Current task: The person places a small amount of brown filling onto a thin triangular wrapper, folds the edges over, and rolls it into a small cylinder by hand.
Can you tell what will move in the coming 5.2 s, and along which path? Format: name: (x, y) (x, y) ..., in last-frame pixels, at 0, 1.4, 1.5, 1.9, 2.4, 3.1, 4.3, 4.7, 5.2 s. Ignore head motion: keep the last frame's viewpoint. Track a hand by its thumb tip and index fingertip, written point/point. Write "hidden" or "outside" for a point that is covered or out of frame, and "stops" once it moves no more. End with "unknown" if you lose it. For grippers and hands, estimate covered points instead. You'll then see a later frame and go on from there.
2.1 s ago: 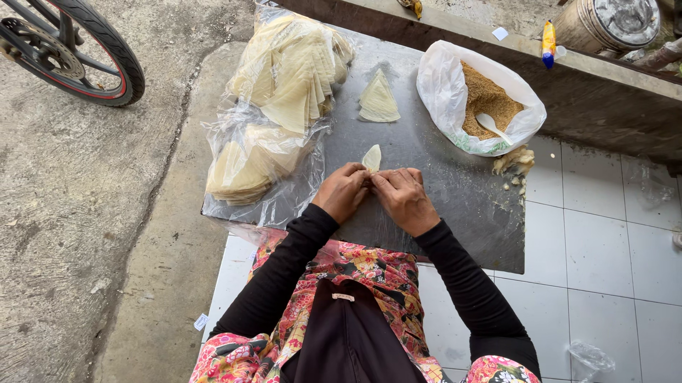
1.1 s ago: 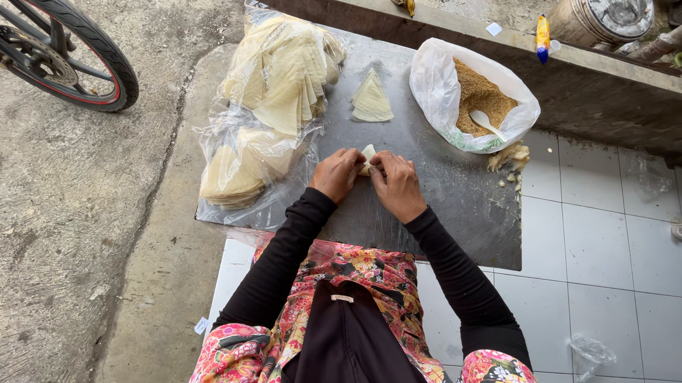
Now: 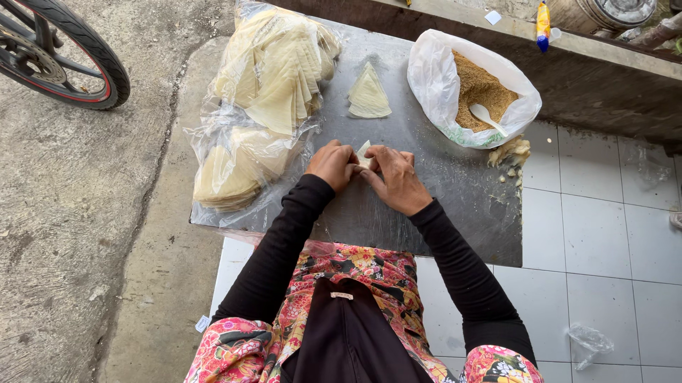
white plastic spoon: (484, 116) (484, 116) (484, 116) (484, 116) (484, 116) (484, 116) (494, 108) (482, 115) (436, 139)
thin triangular wrapper: (363, 156) (362, 153) (362, 152) (360, 140) (362, 135) hidden hidden hidden hidden
thin triangular wrapper: (368, 94) (368, 94) (368, 94) (368, 94) (368, 94) (366, 92) (362, 166) stops
left hand: (356, 166)/(351, 162) (354, 147)/(352, 146) (350, 141)/(348, 140) (349, 139)/(347, 137) (351, 139)/(348, 138) (361, 108)/(344, 111) (351, 171)/(340, 176) (350, 172)/(339, 173) (344, 168)/(338, 167)
right hand: (365, 173)/(369, 158) (365, 157)/(367, 151) (374, 162)/(368, 147) (380, 146)/(366, 121) (365, 138)/(367, 130) (353, 249)/(349, 249) (505, 121)/(509, 123) (499, 125)/(500, 129) (461, 152)/(458, 153)

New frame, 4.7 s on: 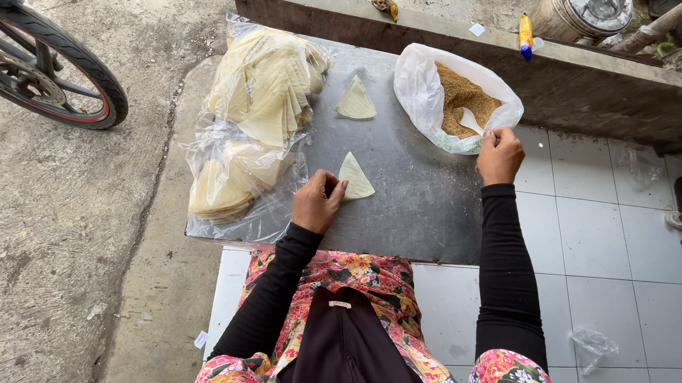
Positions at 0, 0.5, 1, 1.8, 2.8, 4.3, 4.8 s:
white plastic spoon: (472, 122) (427, 147) (362, 179) (428, 145) (474, 124) stops
left hand: (344, 182)/(333, 184) (337, 179)/(332, 178) (331, 178)/(327, 175) (332, 178)/(329, 175) (343, 184)/(339, 177) (347, 196)/(346, 182) (344, 172)/(343, 167)
right hand: (489, 131)/(491, 135) (453, 159)/(449, 160) (387, 184)/(389, 181) (453, 167)/(456, 165) (370, 190)/(366, 184) (357, 187)/(354, 180) (360, 173)/(358, 168)

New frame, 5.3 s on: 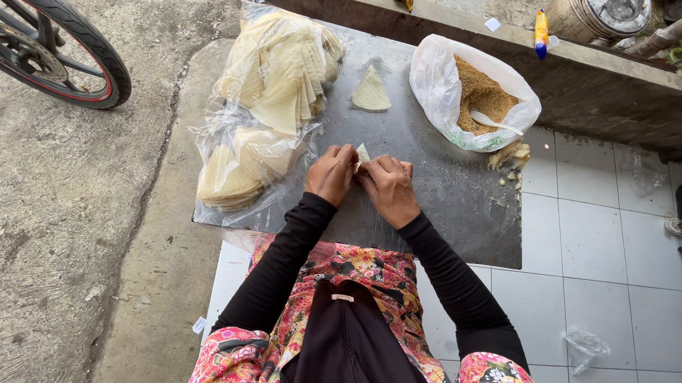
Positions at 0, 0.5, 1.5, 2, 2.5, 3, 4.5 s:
thin triangular wrapper: (361, 159) (359, 160) (363, 158) (356, 147) (355, 141) (356, 274) hidden
thin triangular wrapper: (371, 91) (371, 91) (371, 91) (371, 91) (371, 91) (371, 91) (371, 172)
left hand: (354, 163)/(351, 158) (354, 167)/(350, 163) (357, 160)/(354, 158) (346, 142)/(346, 138) (345, 141)/(344, 139) (352, 140)/(348, 138) (355, 179)/(344, 178)
right hand: (361, 178)/(362, 169) (362, 181)/(364, 166) (369, 165)/(366, 154) (373, 157)/(365, 131) (361, 146)/(361, 136) (368, 272)/(354, 270) (506, 126)/(508, 128)

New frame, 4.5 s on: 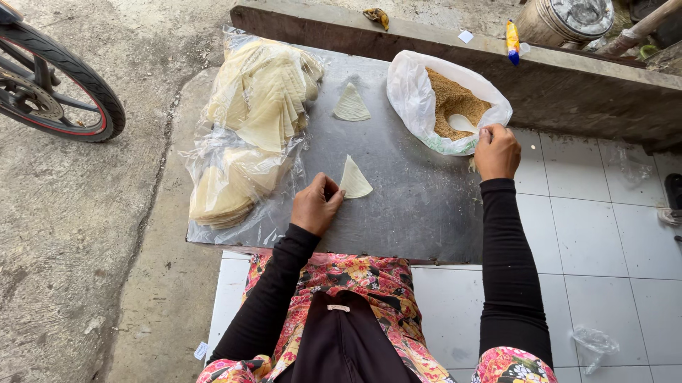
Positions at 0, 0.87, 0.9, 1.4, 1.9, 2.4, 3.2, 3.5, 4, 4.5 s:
white plastic spoon: (465, 124) (455, 128) (447, 132) (362, 179) (364, 179) (370, 174) (454, 125) stops
right hand: (483, 129)/(486, 131) (474, 140)/(470, 141) (468, 143)/(463, 143) (384, 182)/(383, 178) (386, 184)/(386, 176) (395, 178)/(395, 176) (440, 165)/(443, 160) (376, 199)/(371, 192) (360, 192)/(357, 188) (357, 201)/(351, 188)

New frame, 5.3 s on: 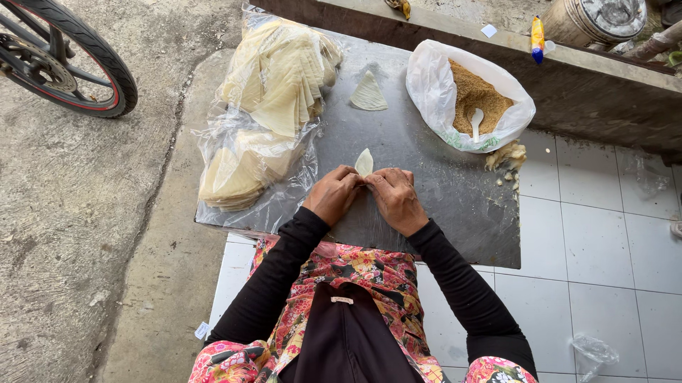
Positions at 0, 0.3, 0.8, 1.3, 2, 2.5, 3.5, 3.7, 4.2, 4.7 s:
thin triangular wrapper: (364, 167) (364, 166) (365, 165) (365, 163) (365, 162) (366, 160) (362, 149) (362, 144) (347, 275) hidden
left hand: (359, 190)/(359, 179) (359, 190)/(359, 180) (358, 172)/(357, 167) (357, 176)/(357, 170) (359, 171)/(353, 167) (358, 170)/(354, 166) (347, 154)/(347, 147) (346, 154)/(346, 147) (352, 130)/(347, 124) (360, 95)/(348, 91)
right hand: (369, 187)/(366, 178) (370, 187)/(368, 178) (372, 171)/(370, 168) (367, 182)/(367, 174) (365, 175)/(367, 169) (366, 170)/(367, 164) (377, 159)/(373, 134) (366, 150)/(367, 140) (355, 274)/(350, 268) (406, 245)/(402, 225)

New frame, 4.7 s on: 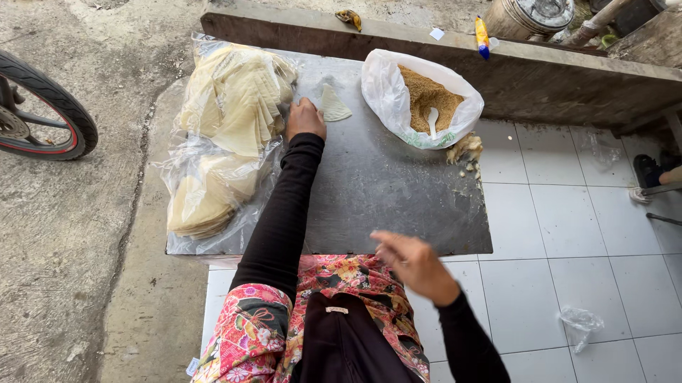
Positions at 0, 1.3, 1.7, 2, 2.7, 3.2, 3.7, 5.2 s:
white plastic spoon: (433, 120) (443, 123) (351, 185) (337, 190) (447, 127) (447, 149) stops
thin triangular wrapper: (334, 105) (326, 188) stops
left hand: (321, 113)/(310, 111) (314, 192)/(311, 188) (312, 191)/(309, 186) (311, 191)/(310, 186) (313, 194)/(312, 184) (317, 193)/(315, 184) (322, 195)/(321, 188) (321, 195)/(319, 192)
right hand: (380, 254)/(375, 235) (465, 140)/(464, 141) (383, 192)/(380, 191) (374, 204)/(369, 197) (470, 154)/(472, 154) (357, 209)/(358, 197) (343, 201)/(342, 195) (338, 192)/(332, 189)

